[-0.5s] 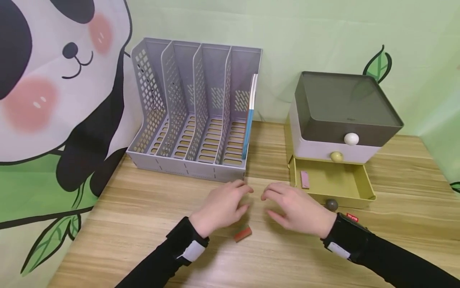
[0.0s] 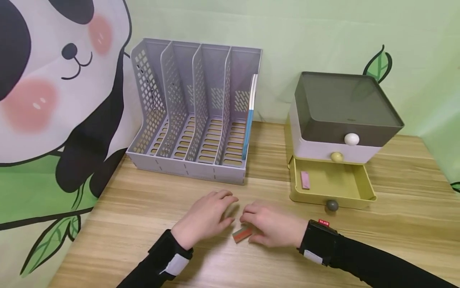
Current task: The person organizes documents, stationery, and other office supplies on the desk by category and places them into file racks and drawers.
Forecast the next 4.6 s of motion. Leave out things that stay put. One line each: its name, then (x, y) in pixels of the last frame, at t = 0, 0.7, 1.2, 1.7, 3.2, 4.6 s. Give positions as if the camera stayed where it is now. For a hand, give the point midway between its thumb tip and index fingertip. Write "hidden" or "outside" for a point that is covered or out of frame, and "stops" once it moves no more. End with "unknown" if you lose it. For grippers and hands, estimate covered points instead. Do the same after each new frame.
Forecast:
orange and gray eraser: (242, 234) (243, 235) (257, 223) (290, 197) (316, 179) (316, 180)
left hand: (233, 203) (232, 206) (237, 202) (255, 192) (292, 185) (293, 184)
right hand: (241, 224) (237, 229) (251, 219) (281, 195) (311, 180) (311, 176)

